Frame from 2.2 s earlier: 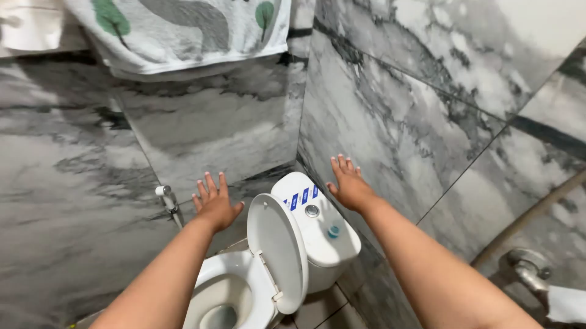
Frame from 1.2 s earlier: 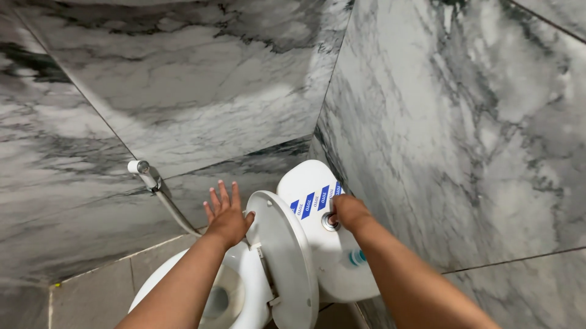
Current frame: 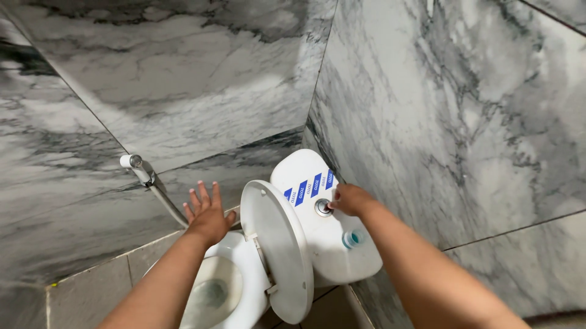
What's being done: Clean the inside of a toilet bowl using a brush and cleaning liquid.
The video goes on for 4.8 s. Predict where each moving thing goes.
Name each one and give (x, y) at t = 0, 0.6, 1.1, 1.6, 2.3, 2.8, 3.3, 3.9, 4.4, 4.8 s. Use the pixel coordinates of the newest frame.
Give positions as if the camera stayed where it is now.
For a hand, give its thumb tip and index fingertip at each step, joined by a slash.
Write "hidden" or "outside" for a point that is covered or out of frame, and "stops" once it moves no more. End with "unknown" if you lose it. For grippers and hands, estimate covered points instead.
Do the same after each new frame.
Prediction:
small clear plastic measuring cup: (353, 239) (353, 239) (350, 237) (357, 205) (315, 176) (279, 177) (239, 182) (205, 206) (211, 208) (173, 230)
left hand: (235, 213)/(213, 183) (228, 219)/(204, 187) (221, 226)/(197, 193) (211, 226)/(183, 193) (166, 212)/(124, 176) (131, 239)/(74, 204) (99, 235)/(46, 196) (91, 221)/(51, 177) (95, 221)/(58, 178) (88, 213)/(59, 168)
right hand: (330, 206)/(339, 199) (340, 235)/(356, 215) (350, 247)/(351, 223) (357, 213)/(356, 187) (312, 183)/(313, 152) (279, 183)/(280, 148) (250, 185)/(253, 151) (229, 208)/(240, 175) (235, 208)/(243, 174) (210, 224)/(224, 189)

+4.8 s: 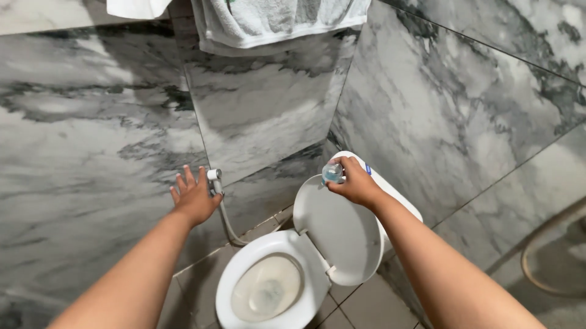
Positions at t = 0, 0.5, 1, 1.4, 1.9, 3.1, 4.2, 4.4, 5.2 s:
small clear plastic measuring cup: (332, 174) (322, 203) (324, 213) (315, 217) (310, 214) (294, 260) (283, 265) (289, 265) (274, 293)
left hand: (221, 197)/(200, 167) (212, 200)/(197, 170) (223, 211)/(210, 181) (223, 219)/(211, 191) (220, 219)/(208, 190) (230, 248)/(225, 229) (227, 248)/(224, 230) stops
right hand: (328, 185)/(332, 164) (316, 215)/(324, 194) (316, 224)/(326, 207) (307, 227)/(317, 211) (300, 224)/(310, 208) (288, 269)/(295, 255) (286, 272)/(285, 258) (292, 274)/(291, 258) (280, 301)/(273, 286)

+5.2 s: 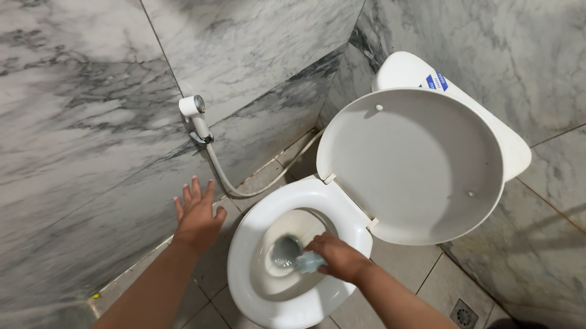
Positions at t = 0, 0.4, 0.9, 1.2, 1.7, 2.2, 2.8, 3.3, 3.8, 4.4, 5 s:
small clear plastic measuring cup: (309, 262) (320, 233) (327, 214) (328, 207) (324, 203) (329, 200) (329, 204) (329, 207) (324, 230) stops
white handheld bidet sprayer: (194, 111) (194, 111) (194, 111) (187, 112) (183, 115) (238, 117) (280, 145) (309, 188) (295, 241) (296, 246) (294, 249)
left hand: (221, 209)/(210, 180) (214, 197)/(203, 169) (205, 134)/(177, 121) (202, 124)/(166, 117) (200, 117)/(173, 115) (248, 121)/(231, 109) (281, 149)/(271, 137) (309, 197)/(308, 189) (286, 257)/(288, 239) (287, 260)/(286, 245) (284, 261)/(283, 245)
right hand: (322, 273)/(306, 253) (321, 247)/(320, 223) (323, 228)/(327, 209) (324, 221)/(329, 202) (320, 217)/(324, 198) (325, 212)/(329, 196) (325, 217)/(329, 199) (325, 221)/(329, 203) (324, 242)/(324, 222) (326, 243)/(327, 222) (328, 240)/(327, 222)

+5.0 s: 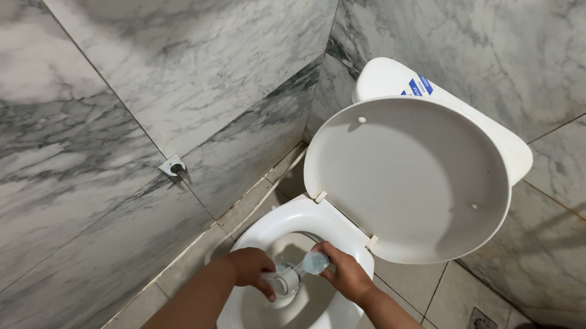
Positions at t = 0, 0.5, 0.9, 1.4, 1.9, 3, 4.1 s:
small clear plastic measuring cup: (315, 263) (316, 272) (305, 293) (328, 257) (310, 255) (309, 255) (315, 262)
white handheld bidet sprayer: (284, 281) (277, 263) (279, 265) (281, 267) (284, 265) (283, 271) (276, 268)
left hand: (269, 302)/(269, 281) (268, 285)/(266, 266) (267, 287)/(268, 268) (269, 290)/(269, 270) (272, 288)/(272, 270) (269, 293)/(267, 274) (265, 292)/(264, 273)
right hand: (316, 272)/(313, 252) (321, 283)/(313, 260) (317, 288)/(301, 284) (346, 262)/(330, 243) (315, 269)/(304, 247) (315, 266)/(305, 247) (326, 273)/(314, 250)

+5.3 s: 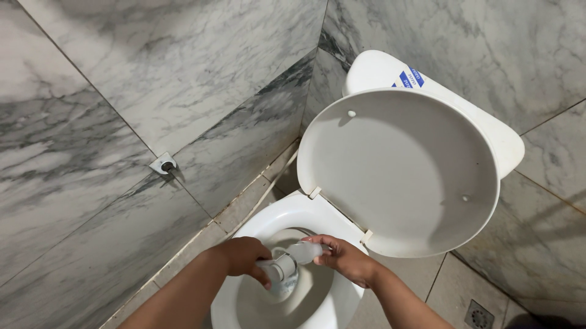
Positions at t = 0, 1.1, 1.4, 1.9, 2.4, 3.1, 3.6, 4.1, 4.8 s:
small clear plastic measuring cup: (305, 251) (308, 246) (310, 252) (311, 247) (307, 240) (320, 234) (327, 219) (336, 205) (305, 172)
white handheld bidet sprayer: (281, 268) (279, 271) (279, 269) (279, 261) (266, 241) (210, 198) (181, 175) (120, 105) (86, 68)
left hand: (267, 290)/(266, 269) (262, 292)/(262, 273) (263, 290)/(263, 270) (266, 282)/(265, 262) (259, 262)/(258, 245) (206, 221)/(209, 200) (180, 201)/(181, 180) (121, 137)/(118, 109) (84, 97)/(84, 70)
right hand: (314, 262)/(303, 243) (319, 255)/(309, 238) (320, 261)/(308, 244) (323, 256)/(312, 238) (314, 249)/(311, 233) (327, 241)/(330, 226) (339, 226)/(337, 217) (347, 223)/(343, 201) (320, 186)/(318, 169)

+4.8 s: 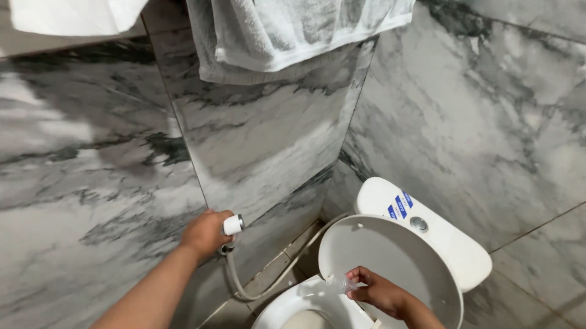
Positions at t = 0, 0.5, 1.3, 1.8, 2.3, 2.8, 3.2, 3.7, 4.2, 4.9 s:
small clear plastic measuring cup: (340, 283) (325, 282) (339, 267) (377, 240) (404, 259) (408, 265) (477, 239) outside outside outside
white handheld bidet sprayer: (233, 225) (228, 229) (229, 236) hidden hidden hidden hidden hidden hidden hidden
left hand: (230, 240)/(232, 226) (226, 241)/(225, 228) (221, 237)/(222, 229) (250, 211)/(251, 199) (308, 188)/(308, 183) (323, 202)/(323, 199) (362, 189)/(363, 151) (463, 226)/(473, 177) outside outside
right hand: (349, 295)/(347, 281) (333, 293)/(332, 282) (347, 278)/(344, 266) (385, 255)/(376, 238) (424, 269)/(405, 250) (420, 278)/(411, 259) (491, 258)/(476, 238) outside outside outside

